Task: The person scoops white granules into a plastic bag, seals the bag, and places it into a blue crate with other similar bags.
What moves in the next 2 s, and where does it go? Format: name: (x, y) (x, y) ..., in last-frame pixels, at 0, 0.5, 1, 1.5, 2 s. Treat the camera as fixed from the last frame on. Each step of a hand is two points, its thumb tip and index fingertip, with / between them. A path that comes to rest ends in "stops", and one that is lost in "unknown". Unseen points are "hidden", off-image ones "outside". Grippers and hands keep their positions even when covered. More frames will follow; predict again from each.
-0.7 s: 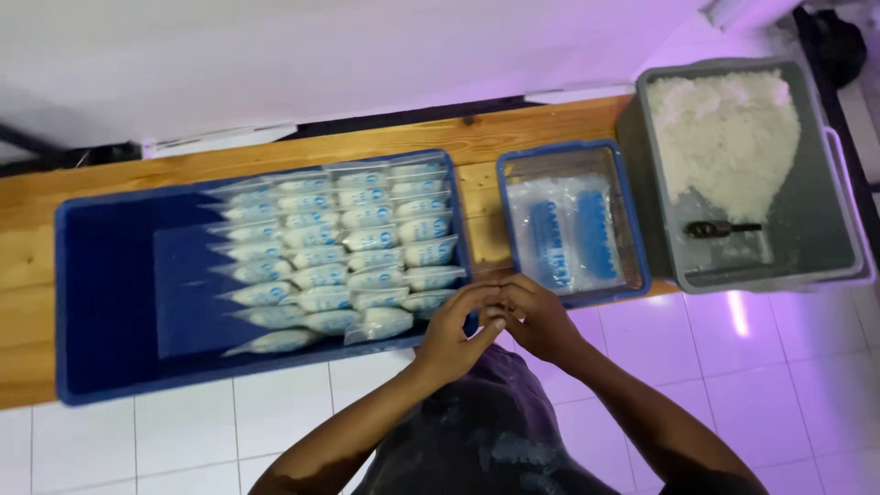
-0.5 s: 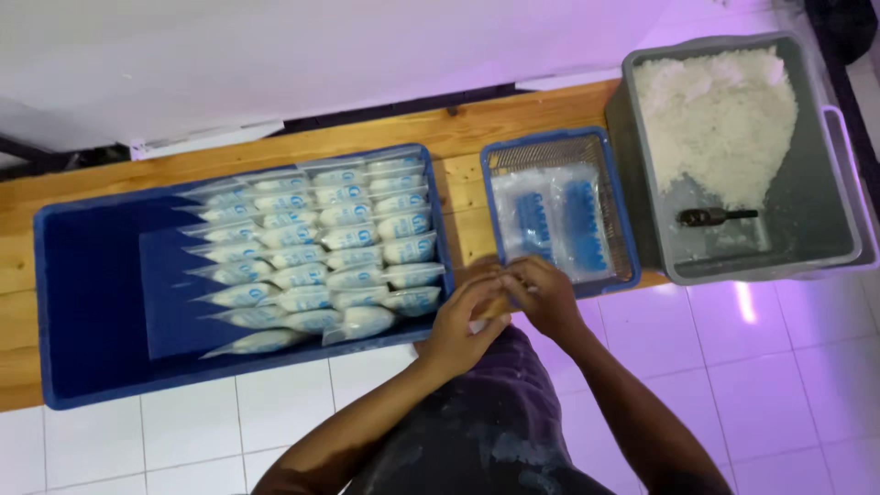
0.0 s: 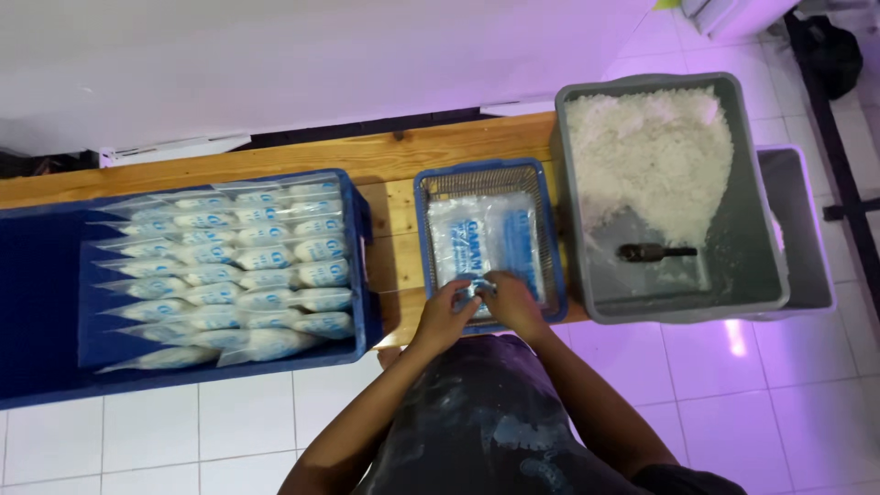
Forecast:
clear plastic bag with blue print: (463, 252) (463, 253) (471, 257) (598, 250) (702, 230)
left hand: (480, 300)/(470, 283) (472, 294)/(462, 282) (479, 243)/(425, 218) (635, 302)/(593, 192) (744, 268)/(715, 187)
right hand: (485, 291)/(482, 276) (473, 276)/(486, 264) (488, 291)/(487, 285) (629, 271)/(620, 264) (731, 257)/(742, 232)

